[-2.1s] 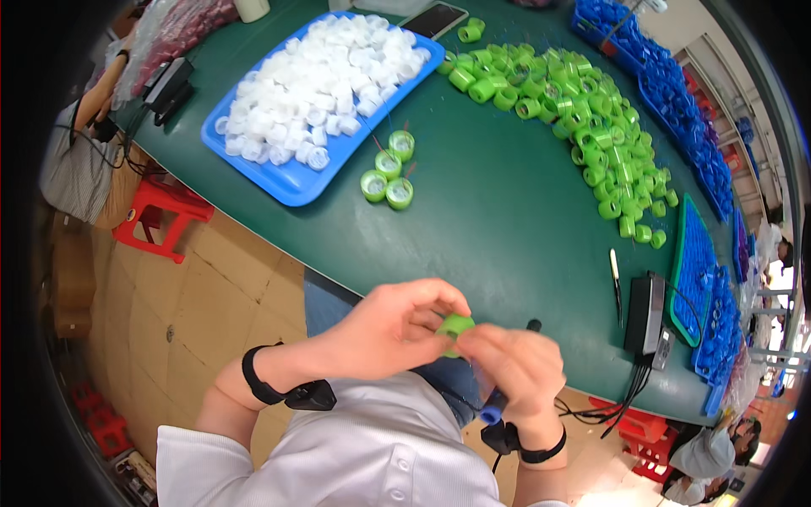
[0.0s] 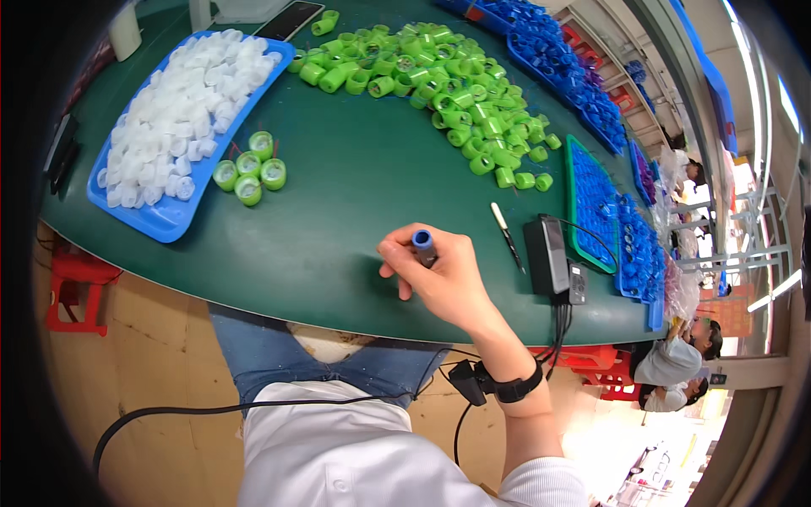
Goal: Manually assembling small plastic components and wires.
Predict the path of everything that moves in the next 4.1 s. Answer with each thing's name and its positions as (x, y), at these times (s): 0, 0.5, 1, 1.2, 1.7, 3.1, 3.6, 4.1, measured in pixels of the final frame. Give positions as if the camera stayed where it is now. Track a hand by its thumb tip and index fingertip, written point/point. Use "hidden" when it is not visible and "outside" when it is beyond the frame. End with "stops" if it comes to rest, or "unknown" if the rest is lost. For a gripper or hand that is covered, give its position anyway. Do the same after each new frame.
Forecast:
black marker with blue end: (426, 251) (446, 257) (464, 237) (441, 226) hidden hidden (457, 207) (457, 207)
green plastic housing with wires: hidden hidden hidden hidden hidden (392, 163) (378, 212) (378, 216)
right hand: (387, 249)/(384, 253) (402, 250)/(397, 256) (441, 235)/(444, 226) (442, 238)/(445, 216) (406, 137)/(407, 120) (381, 174)/(401, 133) (373, 218)/(394, 168) (369, 211)/(372, 204)

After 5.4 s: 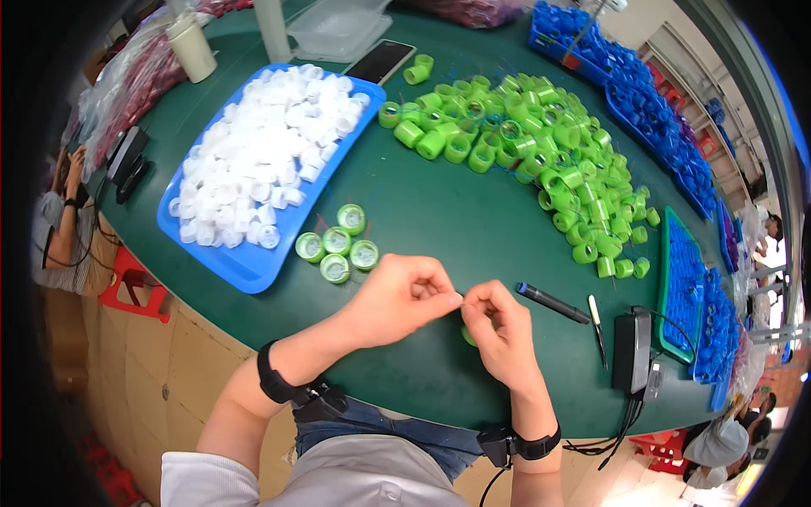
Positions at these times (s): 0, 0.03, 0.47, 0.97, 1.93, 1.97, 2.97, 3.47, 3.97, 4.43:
green plastic housing with wires: (470, 335) (470, 338) (487, 338) (498, 334) hidden hidden hidden hidden hidden hidden
white plastic insert cap: hidden hidden hidden hidden (467, 294) (459, 297) (475, 331) stops
left hand: (457, 302)/(449, 306) (457, 302)/(447, 306) (279, 255)/(273, 241) (269, 234)/(264, 230) (464, 316)/(478, 267) (461, 321)/(475, 275) (467, 334)/(486, 311) (464, 342)/(483, 317) stops
right hand: (463, 312)/(467, 311) (462, 313)/(466, 312) (482, 309)/(483, 311) (491, 297)/(491, 301) (524, 318)/(525, 316) (521, 322)/(523, 319) (493, 342)/(499, 341) stops

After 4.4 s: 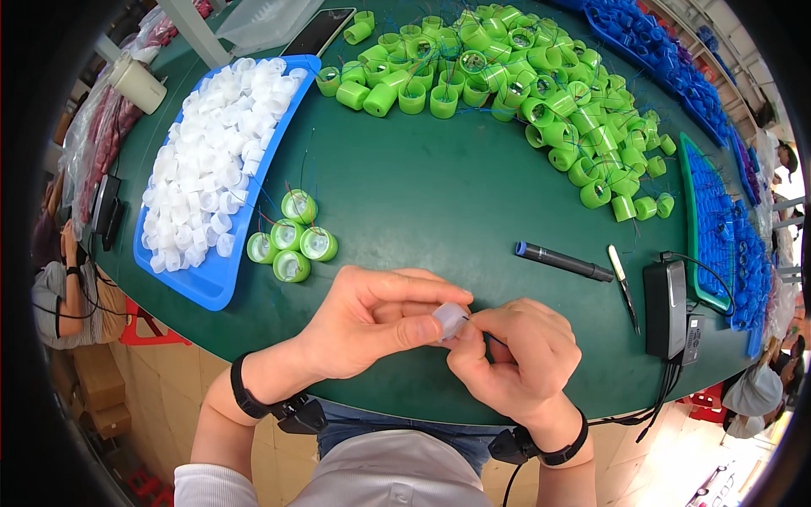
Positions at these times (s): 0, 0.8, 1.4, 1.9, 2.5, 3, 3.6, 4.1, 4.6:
green plastic housing with wires: hidden (481, 302) (474, 291) (510, 293) (490, 305) (496, 303) (494, 302) (490, 301) (459, 277)
white plastic insert cap: (450, 321) (430, 268) (434, 270) (428, 265) (436, 274) (446, 279) (444, 273) (454, 296) (447, 294)
left hand: (438, 329)/(462, 298) (427, 270)/(441, 250) (433, 270)/(444, 255) (420, 264)/(436, 248) (430, 281)/(444, 256) (431, 274)/(453, 268) (428, 284)/(443, 263) (453, 319)/(465, 280) (450, 308)/(450, 277)
right hand: (472, 323)/(476, 329) (490, 322)/(518, 234) (475, 298)/(474, 280) (478, 290)/(484, 286) (465, 286)/(471, 281) (468, 283)/(480, 284) (468, 298)/(486, 270) (469, 297)/(480, 278) (464, 285)/(475, 280)

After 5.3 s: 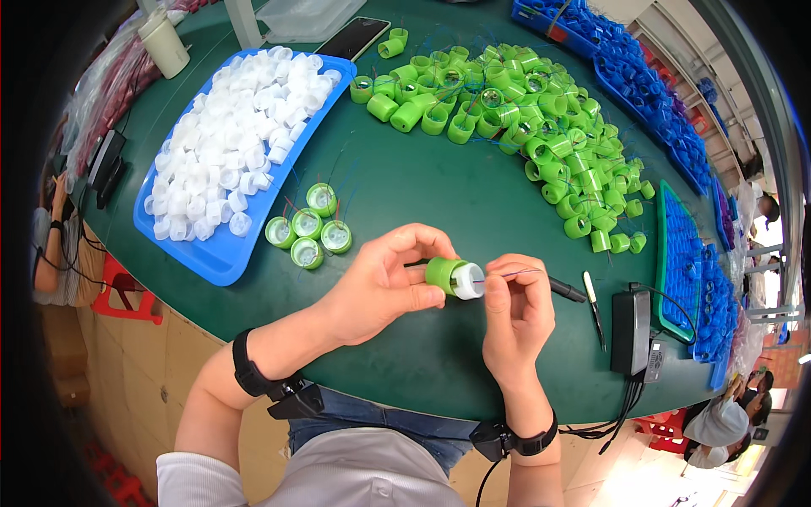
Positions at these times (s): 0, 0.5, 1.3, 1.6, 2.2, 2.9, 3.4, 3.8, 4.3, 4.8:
green plastic housing with wires: (445, 275) (441, 279) (441, 282) (442, 275) (444, 282) (435, 269) (431, 268) (431, 274) (428, 276) (436, 277)
white plastic insert cap: (468, 281) (457, 291) (454, 293) (453, 287) (452, 291) (445, 279) (434, 277) (434, 279) (438, 279) (443, 279)
right hand: (487, 278)/(495, 274) (466, 290)/(478, 278) (465, 291)/(477, 288) (468, 284)/(474, 283) (467, 285)/(474, 281) (457, 286)/(464, 282) (444, 295)/(449, 293) (441, 299)/(449, 298) (434, 309)/(445, 306) (442, 303)/(451, 304)

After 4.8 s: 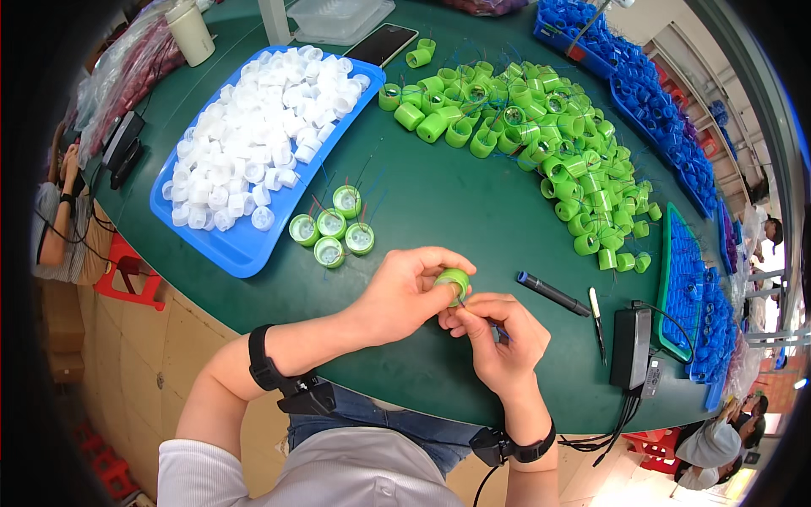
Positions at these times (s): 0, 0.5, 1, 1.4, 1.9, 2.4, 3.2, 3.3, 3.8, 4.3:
black marker with blue end: (553, 293) (553, 293) (553, 293) (553, 293) (549, 293) (485, 387) (447, 344) (446, 347) stops
green plastic housing with wires: (452, 284) (464, 283) (446, 294) (457, 295) (420, 325) (419, 344) (420, 356) (418, 356) (417, 346) (415, 344)
white plastic insert cap: (460, 286) (464, 286) (449, 301) (437, 313) (423, 328) (419, 344) hidden hidden hidden hidden
left hand: (458, 287)/(471, 273) (461, 294)/(479, 264) (451, 297)/(465, 282) (457, 300)/(468, 283) (422, 344)/(422, 315) (417, 362)/(416, 331) (418, 365)/(418, 335) (418, 364)/(417, 336) (417, 357)/(411, 338) (412, 353)/(415, 331)
right hand: (458, 309)/(467, 310) (481, 302)/(486, 301) (461, 314)/(472, 311) (482, 296)/(485, 295) (550, 304)/(553, 277) (552, 456)/(510, 415) (425, 336)/(452, 360) (417, 338)/(443, 361) (417, 328)/(440, 356) (417, 349)/(437, 363)

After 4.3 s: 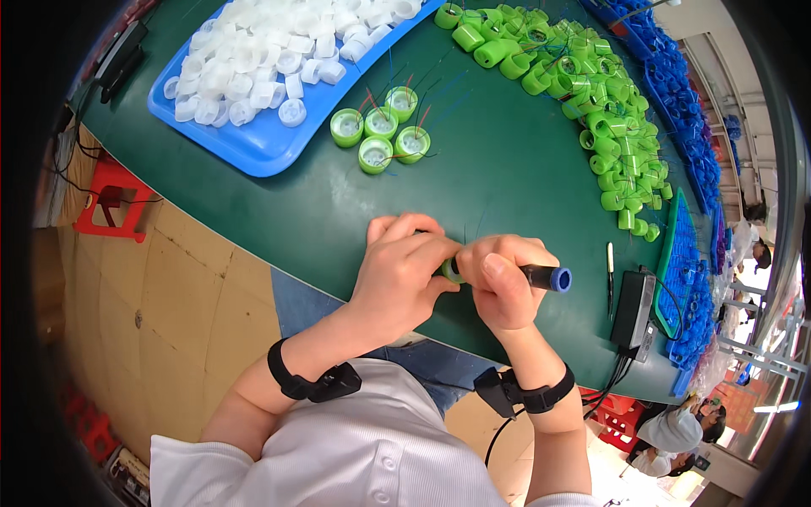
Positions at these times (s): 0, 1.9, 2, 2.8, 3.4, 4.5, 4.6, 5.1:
black marker with blue end: (513, 273) (527, 88) (509, 74) (539, 249) (590, 214) stops
green plastic housing with wires: (452, 269) (349, 155) stops
green plastic housing with wires: hidden hidden hidden (475, 226) (478, 290) (552, 321) (555, 325) (552, 334)
left hand: (445, 279)/(456, 254) (340, 198)/(317, 148) (340, 198)/(318, 149) (479, 241)/(467, 200) (495, 297)/(485, 260) (334, 229)/(324, 218) (353, 221)/(346, 206) (349, 222)/(346, 212)
right hand: (476, 270)/(486, 289) (502, 105)/(514, 90) (493, 87)/(508, 71) (496, 250)/(526, 224) (486, 288)/(494, 272) (584, 294)/(569, 292) (584, 296)/(569, 295) (578, 302)/(565, 306)

